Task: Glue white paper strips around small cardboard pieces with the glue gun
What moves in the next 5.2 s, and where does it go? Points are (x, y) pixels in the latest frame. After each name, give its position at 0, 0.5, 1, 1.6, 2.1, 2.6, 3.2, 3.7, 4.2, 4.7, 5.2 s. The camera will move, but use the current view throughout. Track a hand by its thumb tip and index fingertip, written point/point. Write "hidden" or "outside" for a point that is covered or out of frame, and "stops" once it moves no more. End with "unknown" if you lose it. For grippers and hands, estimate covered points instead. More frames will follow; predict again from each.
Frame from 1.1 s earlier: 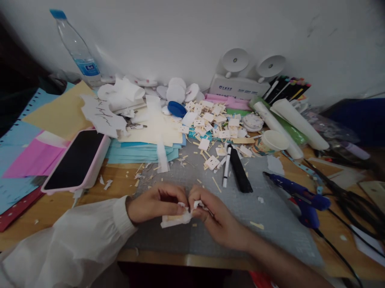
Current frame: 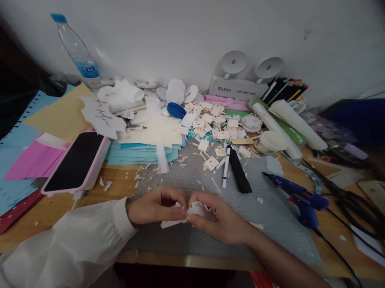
paper-wrapped cardboard piece: (174, 218) (179, 204) (177, 198) (180, 203) (181, 192) (182, 190) (183, 190) (185, 191) (185, 192) (186, 188) (186, 189)
white paper strip: (200, 210) (212, 179) (207, 176) (200, 178) stops
left hand: (190, 216)/(186, 220) (188, 194)/(188, 202) (186, 189)/(190, 193) (188, 196)/(189, 195) (186, 200)/(186, 186) (187, 200)/(184, 186) (187, 200)/(190, 183) (189, 203)/(191, 186) (188, 204)/(191, 186) (188, 204)/(191, 180) (186, 196)/(191, 181)
right hand: (188, 219)/(194, 220) (205, 179)/(209, 189) (210, 180)/(209, 169) (192, 202)/(190, 204) (196, 200)/(195, 200) (197, 200)/(194, 196) (197, 198)/(197, 200) (201, 197)/(204, 190) (196, 197)/(196, 192) (199, 193)/(203, 195) (198, 201)/(203, 201)

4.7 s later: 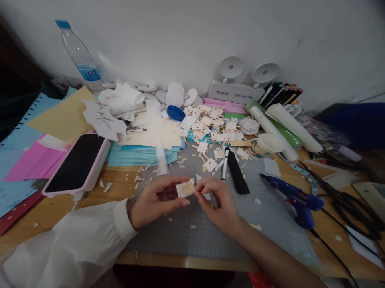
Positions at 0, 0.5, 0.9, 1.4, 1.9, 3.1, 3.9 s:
paper-wrapped cardboard piece: (185, 189) (186, 190) (192, 183) (194, 197) (194, 200) (190, 188) (189, 186)
left hand: (188, 205)/(191, 181) (185, 196)/(191, 182) (186, 204)/(188, 180) (185, 205)/(183, 189) (183, 197)/(186, 200) (182, 187)/(180, 194) (182, 185)/(181, 189)
right hand: (198, 194)/(202, 196) (197, 202)/(202, 202) (203, 186)/(215, 188) (196, 202)/(203, 198) (192, 206)/(201, 201) (190, 196)/(195, 188) (188, 190)/(190, 185)

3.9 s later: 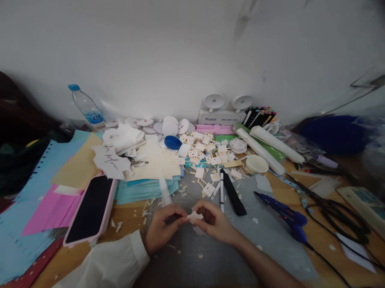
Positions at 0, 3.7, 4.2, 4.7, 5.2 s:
paper-wrapped cardboard piece: (194, 217) (178, 211) (181, 212) (187, 217) (188, 216)
blue hot glue gun: (284, 213) (311, 214) (217, 189) (203, 194) (204, 193)
left hand: (188, 218)/(187, 220) (182, 209)/(175, 214) (189, 215)/(178, 219) (193, 228)/(182, 220) (193, 231)/(184, 219)
right hand: (194, 221)/(195, 216) (288, 218)/(297, 220) (204, 210)/(212, 205) (192, 217)/(195, 210) (195, 214)/(197, 208)

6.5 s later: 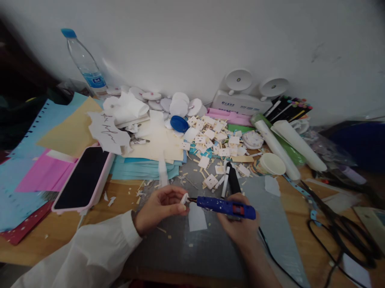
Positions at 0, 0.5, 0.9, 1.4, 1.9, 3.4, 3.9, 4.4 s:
blue hot glue gun: (225, 208) (225, 208) (225, 209) (225, 209) (237, 208) (333, 225) (304, 227) (301, 227)
left hand: (186, 210)/(187, 195) (186, 209)/(186, 195) (186, 206)/(187, 195) (185, 206)/(188, 198) (181, 200)/(190, 197) (183, 211)/(185, 190) (181, 204)/(182, 188) (184, 213)/(183, 193)
right hand: (219, 207)/(225, 206) (220, 206)/(227, 206) (221, 206)/(227, 205) (222, 206)/(228, 206) (226, 204)/(234, 204) (287, 215)/(296, 217) (288, 226)/(298, 229) (264, 248)/(263, 240)

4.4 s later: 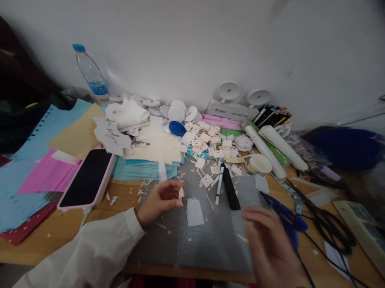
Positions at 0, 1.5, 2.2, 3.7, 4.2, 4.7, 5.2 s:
paper-wrapped cardboard piece: (181, 194) (182, 196) (183, 197) (184, 206) (186, 204) (186, 205) (187, 207)
left hand: (183, 205)/(182, 189) (184, 211)/(187, 193) (186, 208)/(188, 190) (189, 206)/(191, 206) (191, 212)/(192, 207) (190, 214)/(191, 207) (191, 217)/(191, 196)
right hand: (252, 230)/(251, 223) (187, 214)/(177, 196) (191, 219)/(179, 196) (218, 191)/(223, 202) (215, 198)/(217, 216) (207, 211)/(206, 210) (211, 204)/(213, 212)

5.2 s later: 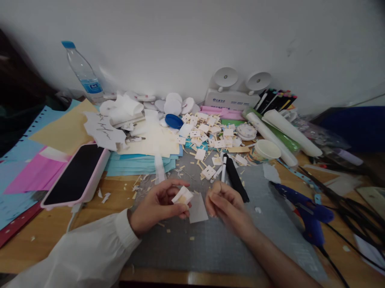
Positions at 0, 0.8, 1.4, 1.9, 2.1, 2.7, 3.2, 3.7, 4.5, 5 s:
paper-wrapped cardboard piece: (183, 197) (185, 200) (173, 184) (183, 192) (181, 191) (180, 189) (180, 185) stops
left hand: (189, 209)/(189, 186) (190, 219)/(192, 189) (166, 173)/(176, 187) (176, 188)/(182, 181) (183, 195)/(185, 184) (181, 196)/(184, 182) (189, 214)/(195, 205) (191, 225)/(196, 219) (189, 224)/(198, 227) (189, 222)/(193, 227)
right hand: (212, 193)/(215, 203) (209, 187)/(213, 193) (213, 184)/(214, 190) (214, 185)/(217, 191) (214, 183)/(219, 191) (209, 189)/(215, 199) (197, 214)/(207, 217) (193, 222)/(211, 218) (192, 227)/(210, 211) (191, 227)/(210, 212)

